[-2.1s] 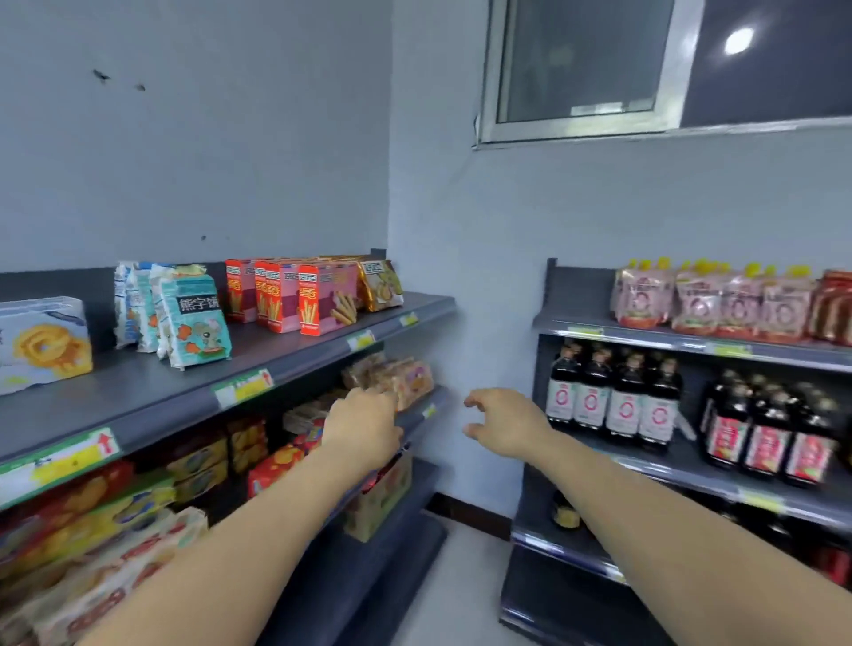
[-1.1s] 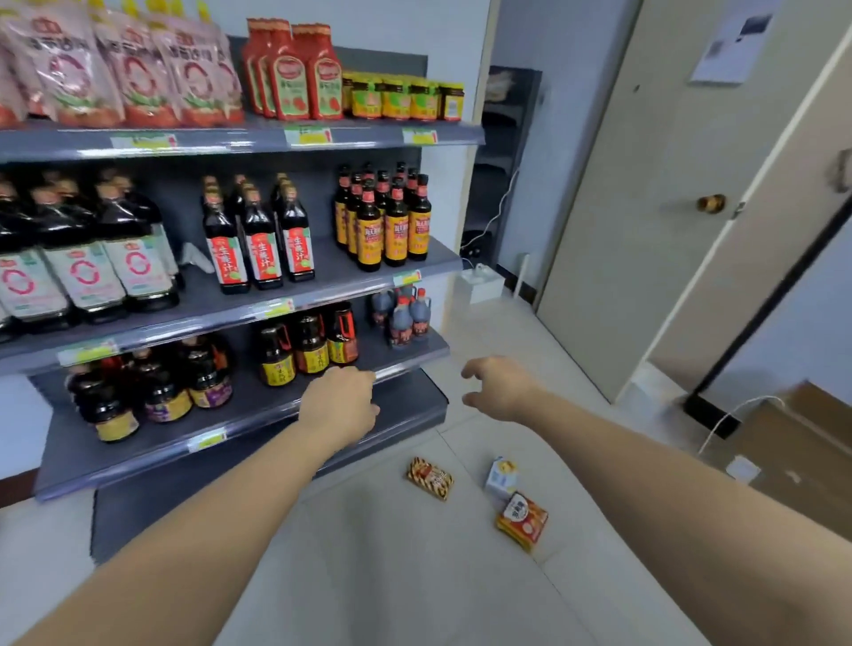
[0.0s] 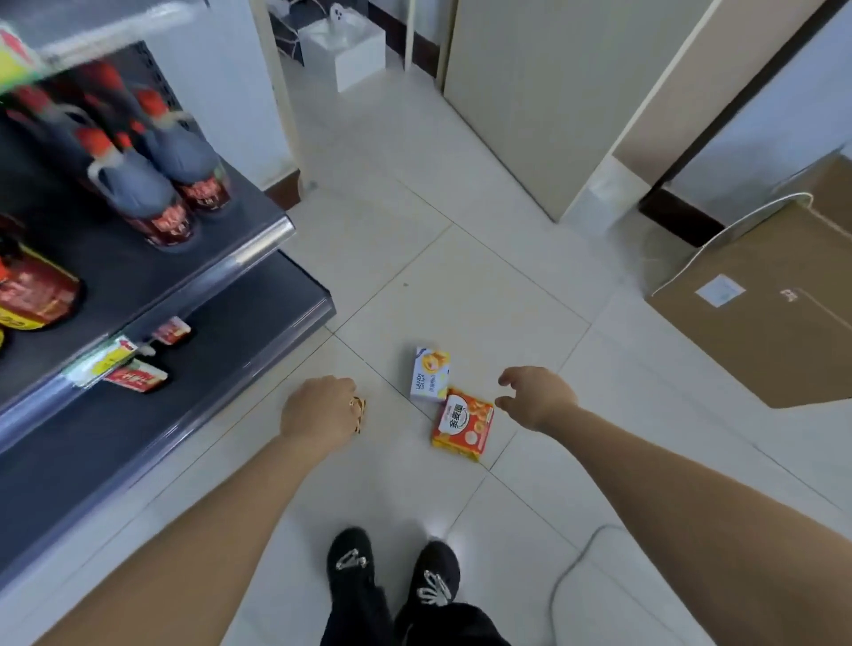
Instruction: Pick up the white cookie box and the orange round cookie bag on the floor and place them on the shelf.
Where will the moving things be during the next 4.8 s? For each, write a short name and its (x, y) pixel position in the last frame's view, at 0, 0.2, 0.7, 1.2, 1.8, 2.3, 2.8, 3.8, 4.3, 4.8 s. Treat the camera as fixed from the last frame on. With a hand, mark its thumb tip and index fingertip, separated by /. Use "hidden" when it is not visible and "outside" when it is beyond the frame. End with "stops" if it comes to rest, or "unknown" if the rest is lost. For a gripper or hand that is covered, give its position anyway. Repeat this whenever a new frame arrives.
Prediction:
white Landy Castle cookie box: (430, 373) (430, 373) (430, 373) (431, 373) (428, 374) (408, 346) (328, 288) hidden hidden hidden
orange round cookie bag: (463, 424) (463, 424) (463, 424) (460, 430) (448, 426) (437, 386) (412, 318) hidden hidden hidden
left hand: (348, 401)/(347, 400) (357, 399)/(359, 394) (391, 404)/(386, 397) (426, 386)/(417, 385) (414, 384)/(406, 379) (391, 350)/(383, 345) (292, 293)/(287, 285) unknown
right hand: (497, 394)/(501, 377) (480, 393)/(485, 382) (461, 404)/(467, 396) (459, 404)/(467, 401) (451, 402)/(455, 401) (449, 370)/(451, 372) (433, 289)/(433, 297) unknown

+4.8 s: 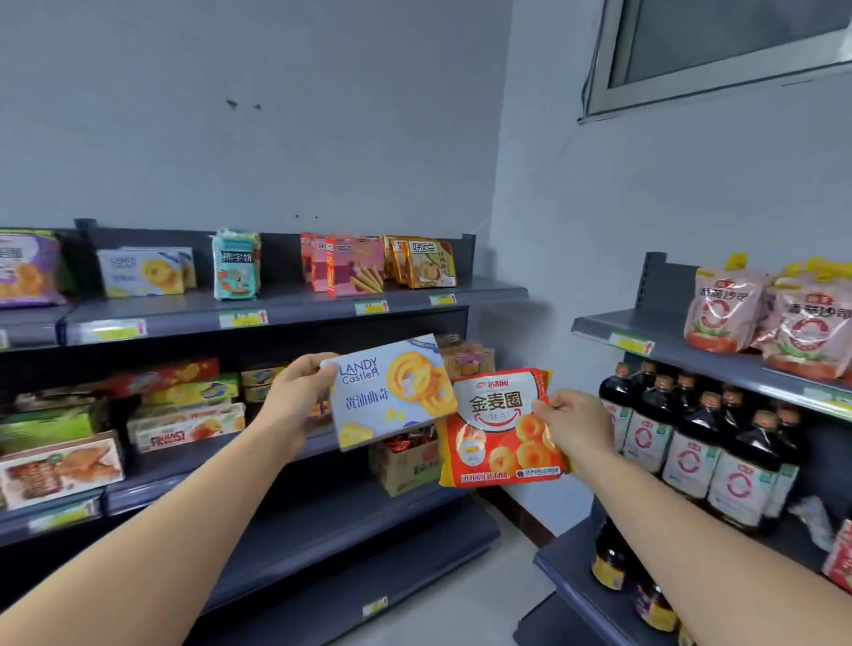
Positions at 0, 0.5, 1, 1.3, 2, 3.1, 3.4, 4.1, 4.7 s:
white Landy Castle cookie box: (389, 389) (306, 343) (155, 346) (13, 340) outside outside outside (151, 278) (156, 276)
orange round cookie bag: (501, 428) (407, 358) (278, 348) (166, 341) outside outside stops
left hand: (330, 365)/(343, 364) (244, 323)/(255, 324) (57, 331)/(76, 333) outside outside outside outside (116, 267)/(114, 259) (127, 277)/(122, 259)
right hand: (534, 401)/(539, 415) (431, 330)/(435, 338) (304, 318)/(311, 321) (199, 309)/(206, 318) (48, 264)/(56, 273) (33, 261)/(64, 261) (31, 216)/(48, 245) (188, 279)/(194, 273) (195, 277)/(199, 267)

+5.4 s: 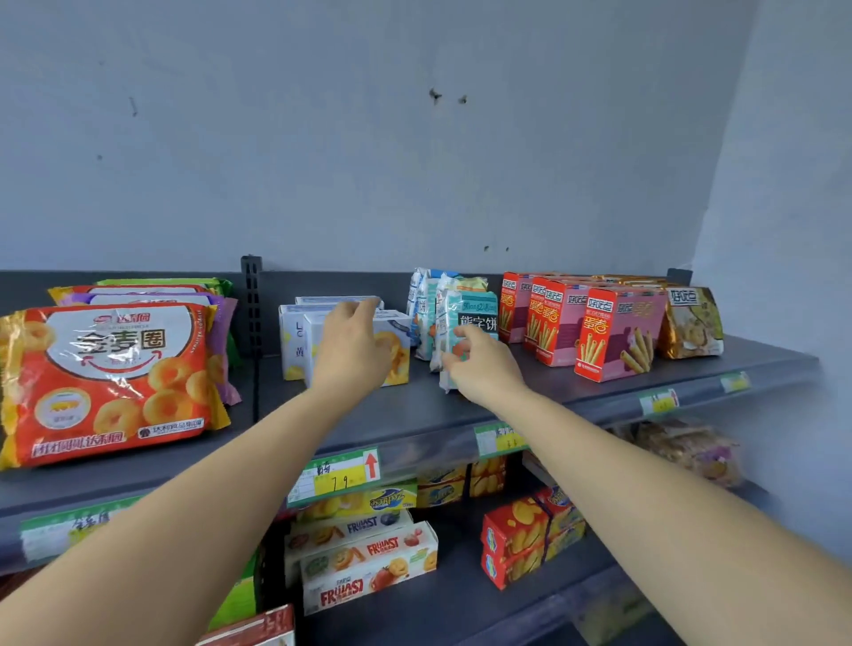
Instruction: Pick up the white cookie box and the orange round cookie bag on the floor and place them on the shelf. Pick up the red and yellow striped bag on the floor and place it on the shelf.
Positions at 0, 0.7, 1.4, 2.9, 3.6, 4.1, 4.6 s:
left hand: (384, 335)/(374, 296) outside/(849, 520) unknown
right hand: (445, 350)/(453, 326) outside unknown

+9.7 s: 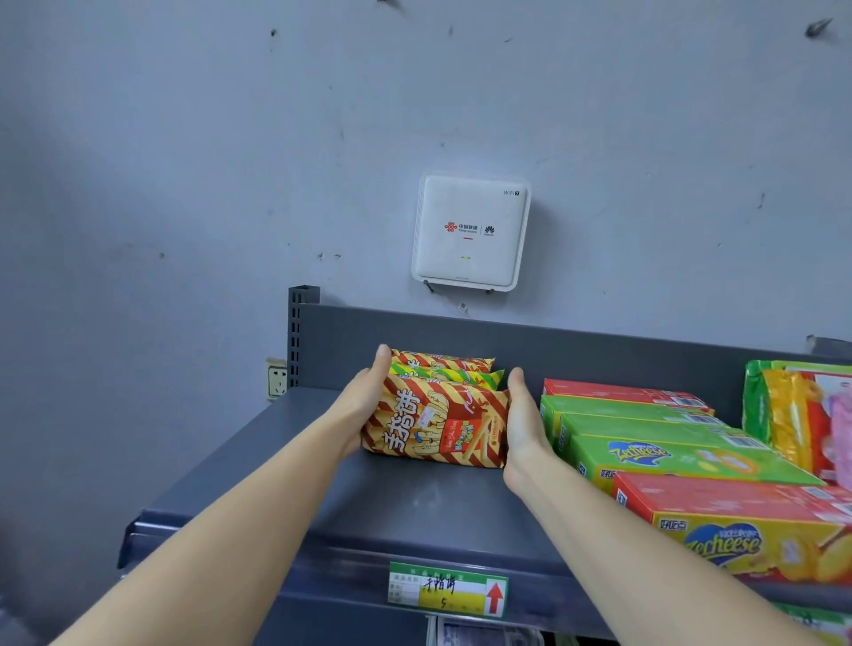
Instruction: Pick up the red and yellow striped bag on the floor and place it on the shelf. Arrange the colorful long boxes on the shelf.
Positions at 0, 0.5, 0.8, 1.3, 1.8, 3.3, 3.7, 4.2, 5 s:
long green and yellow Zecheese box: (686, 461) (686, 461) (686, 461) (686, 461) (686, 461) (694, 457) (708, 458) (705, 459) (713, 451)
left hand: (384, 345)/(399, 381) (385, 343)/(409, 381) (383, 332)/(375, 347) (503, 285)/(492, 283) (615, 354)/(579, 405) (618, 379)/(634, 436) (625, 386)/(645, 433) (614, 450)/(605, 457) (636, 410)/(611, 414)
right hand: (512, 368)/(479, 390) (507, 352)/(479, 378) (513, 346)/(515, 367) (623, 289)/(611, 318) (802, 380)/(778, 410) (794, 401)/(754, 441) (806, 407)/(767, 448) (794, 452)/(783, 466) (798, 445)/(795, 452)

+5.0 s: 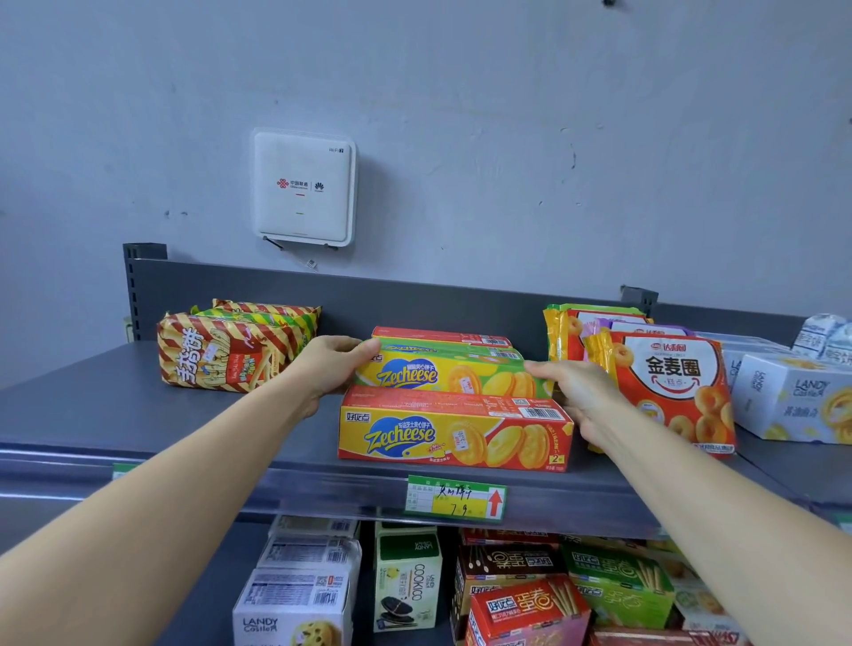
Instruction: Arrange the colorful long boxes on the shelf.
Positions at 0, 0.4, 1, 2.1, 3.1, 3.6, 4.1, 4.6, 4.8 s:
long green and yellow Zecheese box: (450, 373) (451, 373) (450, 379) (446, 373) (442, 316) (456, 291) (478, 284) (485, 291) (476, 303)
left hand: (380, 339)/(375, 346) (378, 335)/(375, 348) (379, 367)/(372, 375) (375, 351)/(375, 357) (350, 316)/(357, 322) (368, 313)/(368, 321) (391, 328)/(398, 311) (389, 302)/(399, 307) (391, 323)/(391, 314)
right hand: (517, 365)/(526, 373) (520, 360)/(534, 363) (520, 379)/(525, 390) (517, 380)/(517, 386) (539, 287)/(531, 286) (471, 287)/(485, 281) (469, 306)/(491, 264) (483, 310)/(490, 281) (490, 310)/(492, 295)

